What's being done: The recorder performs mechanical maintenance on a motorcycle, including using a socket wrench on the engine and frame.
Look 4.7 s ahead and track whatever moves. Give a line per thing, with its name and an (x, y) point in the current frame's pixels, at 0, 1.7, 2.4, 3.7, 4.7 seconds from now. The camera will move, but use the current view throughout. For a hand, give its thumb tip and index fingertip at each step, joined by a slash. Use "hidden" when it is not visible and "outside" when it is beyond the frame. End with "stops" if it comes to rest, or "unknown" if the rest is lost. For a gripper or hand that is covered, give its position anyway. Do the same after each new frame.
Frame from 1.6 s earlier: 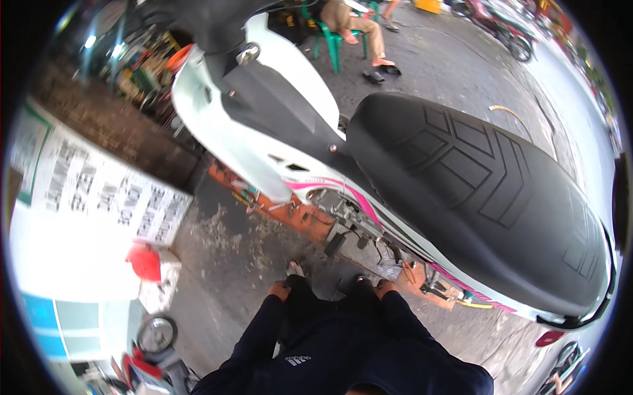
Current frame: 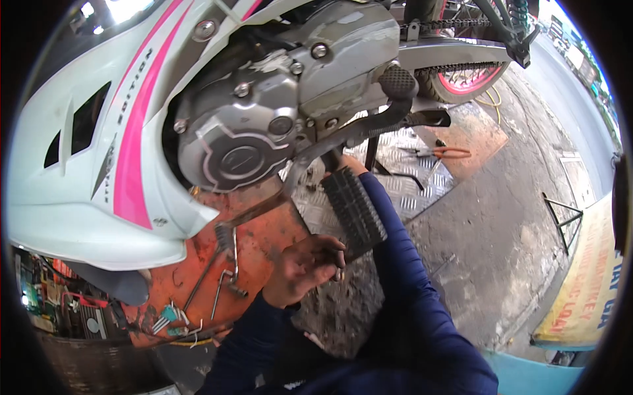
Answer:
footrest bar with black rubber peg and side stand: (353, 209) (353, 209) (374, 203) (437, 188) (421, 179)
left hand: (356, 261)/(362, 248) (343, 227)/(328, 228) (302, 127)/(290, 106) (320, 111)/(318, 100) (315, 112)/(308, 101)
right hand: (351, 163)/(353, 160) (335, 167)/(341, 162) (379, 159)/(340, 174) (406, 164)/(376, 182) (378, 172)/(359, 182)

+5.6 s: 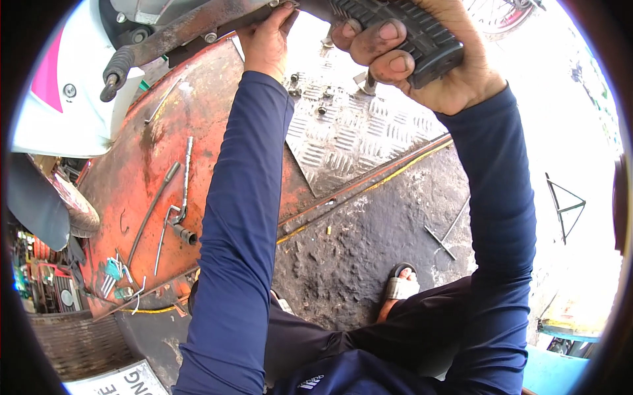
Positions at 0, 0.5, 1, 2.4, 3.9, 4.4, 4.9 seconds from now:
footrest bar with black rubber peg and side stand: (410, 38) (470, 36) (474, 30) (411, 30) (392, 47) outside outside
left hand: (286, 8)/outside (289, 2)/outside (287, 5)/outside (268, 55)/(268, 43) (432, 123)/(402, 46) (546, 19)/outside (517, 2)/outside
right hand: outside outside outside (350, 107)/(345, 91) (318, 13)/(311, 3) (321, 5)/outside (308, 8)/(306, 0)

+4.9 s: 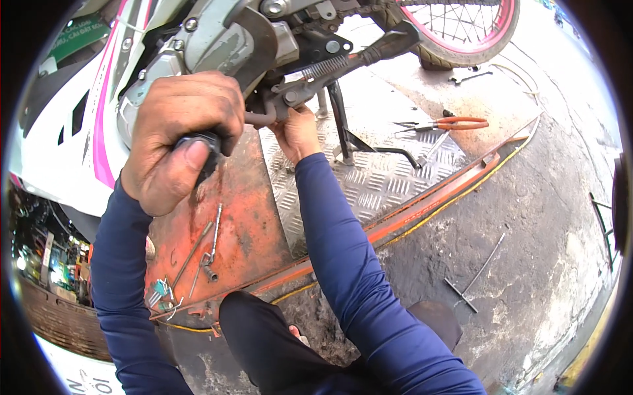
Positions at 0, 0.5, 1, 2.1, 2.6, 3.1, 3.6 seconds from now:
footrest bar with black rubber peg and side stand: (200, 150) (215, 142) (212, 162) (221, 172) (207, 164) (187, 152) (183, 153)
left hand: (212, 157)/(216, 139) (208, 146)/(219, 137) (217, 167)/(222, 152) (229, 188)/(233, 166) (211, 172)/(223, 154) (174, 163)/(206, 153) (167, 155)/(205, 145)
right hand: (279, 100)/(278, 91) (301, 131)/(301, 131) (289, 100)/(288, 91) (293, 100)/(288, 93) (291, 97)/(291, 88) (285, 98)/(282, 88) (285, 92)/(275, 90)

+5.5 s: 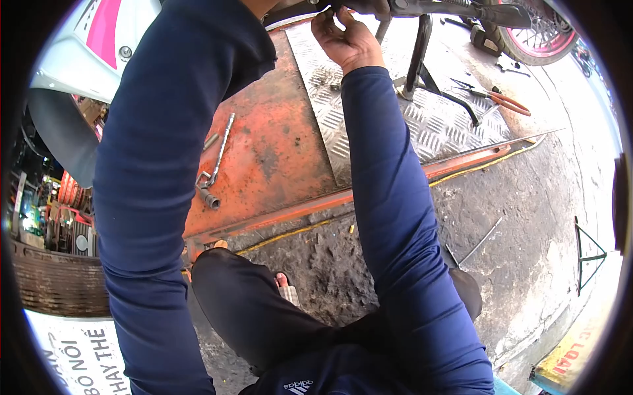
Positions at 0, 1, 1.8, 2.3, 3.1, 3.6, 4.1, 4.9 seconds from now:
right hand: (344, 14)/(336, 10) (349, 8)/(340, 4) (342, 0)/(346, 16) outside outside outside/(323, 8) outside outside

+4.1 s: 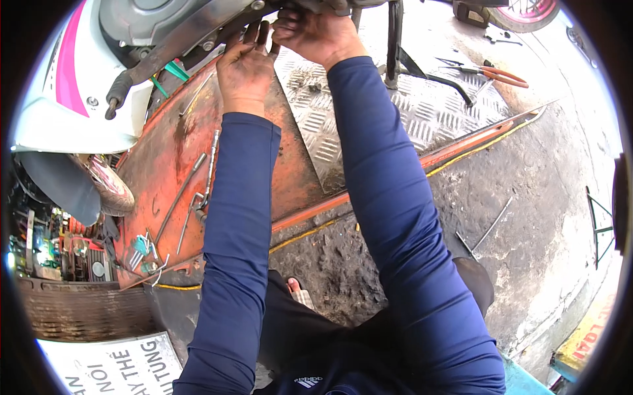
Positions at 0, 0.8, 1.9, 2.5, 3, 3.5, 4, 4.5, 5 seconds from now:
footrest bar with black rubber peg and side stand: hidden hidden (100, 73) (126, 77) outside outside outside outside outside
left hand: (247, 42)/(240, 18) (252, 41)/(244, 27) (257, 50)/(267, 35) unknown

